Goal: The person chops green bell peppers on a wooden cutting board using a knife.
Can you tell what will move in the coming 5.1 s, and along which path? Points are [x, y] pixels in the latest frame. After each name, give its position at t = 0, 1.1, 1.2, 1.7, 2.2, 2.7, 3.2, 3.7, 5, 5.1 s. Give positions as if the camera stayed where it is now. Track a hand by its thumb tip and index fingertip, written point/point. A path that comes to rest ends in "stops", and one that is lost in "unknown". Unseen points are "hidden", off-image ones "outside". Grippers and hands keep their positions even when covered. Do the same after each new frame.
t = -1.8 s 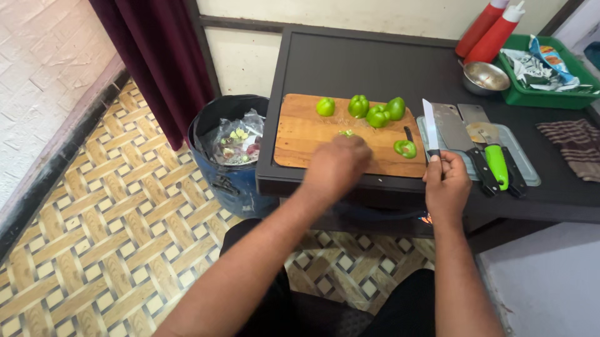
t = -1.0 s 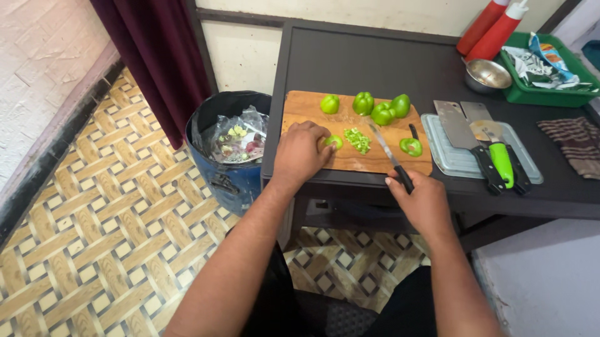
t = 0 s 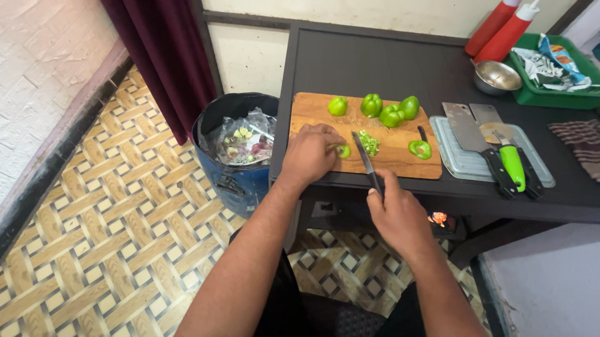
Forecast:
small black-handled knife: [367, 164] [359, 181] [359, 181] [358, 182] [361, 174] [365, 166] [362, 163] [362, 162] [348, 157] [349, 157]
right hand: [371, 190]/[380, 170] [367, 215]/[369, 189] [367, 215]/[370, 189] [370, 212]/[371, 187] [368, 199]/[373, 175] [369, 191]/[377, 169] [367, 189]/[375, 168] [366, 185]/[372, 162] [352, 177]/[356, 156] [354, 181]/[356, 158]

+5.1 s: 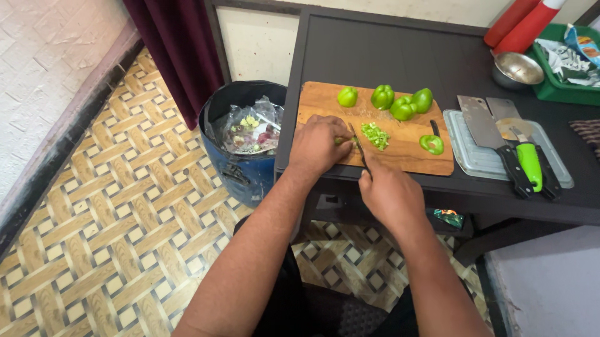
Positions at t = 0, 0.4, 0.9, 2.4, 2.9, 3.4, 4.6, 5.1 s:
small black-handled knife: [360, 151] [370, 164] [359, 153] [367, 165] [358, 152] [373, 177] [373, 160] [380, 166]
small green bell pepper piece: [342, 140] [342, 141] [341, 140] [340, 142] [337, 141] [337, 132] [346, 140] [355, 140]
left hand: [349, 147]/[349, 138] [349, 146]/[347, 140] [348, 147]/[348, 141] [347, 146]/[346, 143] [347, 146]/[347, 142] [340, 138]/[346, 129] [353, 145]/[352, 136] [351, 139]/[349, 137]
right hand: [365, 175]/[367, 151] [376, 193]/[380, 165] [363, 174]/[367, 153] [374, 193]/[377, 166] [361, 172]/[365, 152] [383, 214]/[384, 184] [379, 188]/[386, 164] [383, 193]/[390, 167]

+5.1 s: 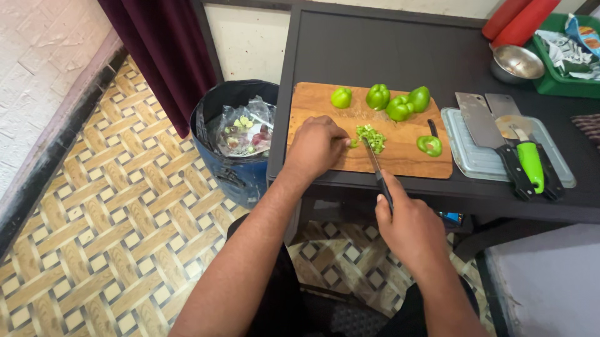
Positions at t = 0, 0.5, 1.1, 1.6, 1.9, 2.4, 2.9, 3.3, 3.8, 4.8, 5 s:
small black-handled knife: [377, 170] [372, 173] [366, 167] [371, 175] [364, 165] [367, 176] [361, 165] stops
left hand: [347, 142]/[345, 140] [348, 143]/[346, 140] [351, 145]/[348, 141] [350, 147]/[346, 141] [349, 146]/[348, 141] [348, 146]/[345, 141] [345, 146]/[346, 142] [345, 146]/[344, 142] [344, 145]/[345, 140] [342, 134]/[342, 127] [341, 145]/[339, 140]
right hand: [380, 199]/[388, 171] [377, 204]/[383, 177] [369, 191]/[374, 164] [377, 203]/[379, 175] [368, 190]/[372, 163] [374, 210]/[377, 180] [367, 190]/[372, 165] [368, 195]/[372, 170] [372, 196]/[376, 169] [372, 195]/[375, 168] [366, 194]/[371, 166]

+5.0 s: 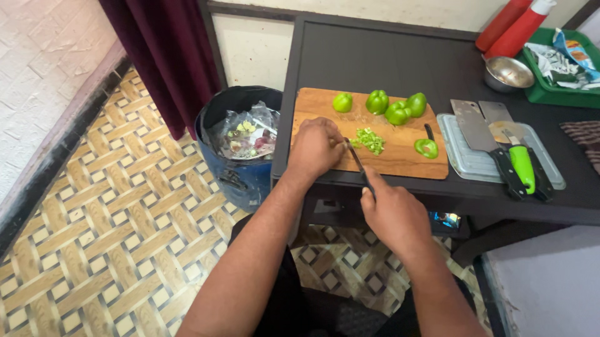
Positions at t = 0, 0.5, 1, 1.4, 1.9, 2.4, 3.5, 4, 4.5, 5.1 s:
small black-handled knife: [360, 167] [359, 166] [360, 167] [360, 167] [360, 171] [375, 169] [375, 139] stops
small green bell pepper piece: [344, 144] hidden hidden hidden [336, 138] [330, 132] [328, 130] [327, 133] [327, 133] [339, 133]
left hand: [341, 147]/[339, 142] [341, 146]/[341, 141] [342, 145]/[340, 142] [341, 145]/[339, 142] [332, 137]/[339, 132] [339, 137]/[332, 128] [334, 132]/[330, 120] [336, 139]/[330, 125] [341, 133]/[335, 124] [337, 133]/[336, 128]
right hand: [365, 193]/[370, 166] [365, 192]/[368, 169] [367, 191]/[370, 167] [364, 191]/[367, 168] [371, 195]/[371, 171] [382, 191]/[382, 167] [380, 162]/[383, 141] stops

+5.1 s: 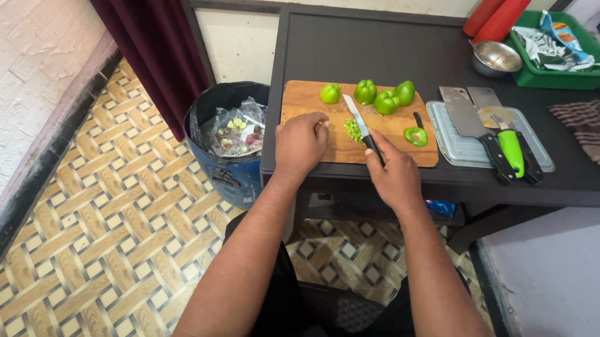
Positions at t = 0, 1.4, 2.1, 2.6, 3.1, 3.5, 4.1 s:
small black-handled knife: [363, 130] [363, 130] [362, 129] [363, 129] [363, 134] [357, 156] [345, 151]
left hand: [326, 126]/[324, 121] [326, 133]/[328, 128] [327, 134]/[329, 129] [330, 134]/[330, 125] [326, 126]/[328, 120] [333, 137]/[330, 129] [331, 136]/[330, 131]
right hand: [368, 151]/[370, 128] [368, 152]/[370, 131] [367, 152]/[370, 131] [367, 152]/[372, 131] [367, 154]/[371, 132] [360, 176]/[365, 153] [349, 173]/[352, 156]

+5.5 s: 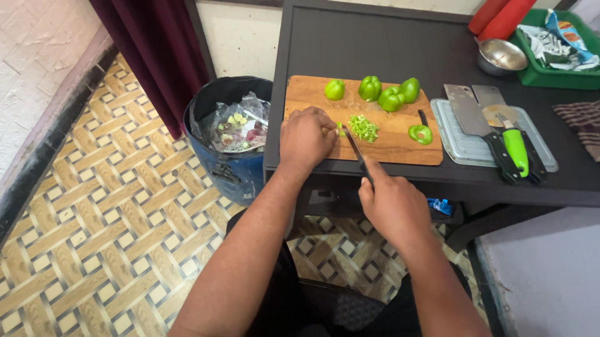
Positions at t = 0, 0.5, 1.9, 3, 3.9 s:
small black-handled knife: [358, 155] [347, 145] [360, 173] [360, 174] [368, 132]
right hand: [364, 182]/[368, 158] [351, 167]/[356, 151] [368, 205]/[371, 177] [368, 205]/[372, 178] [368, 156]/[375, 133]

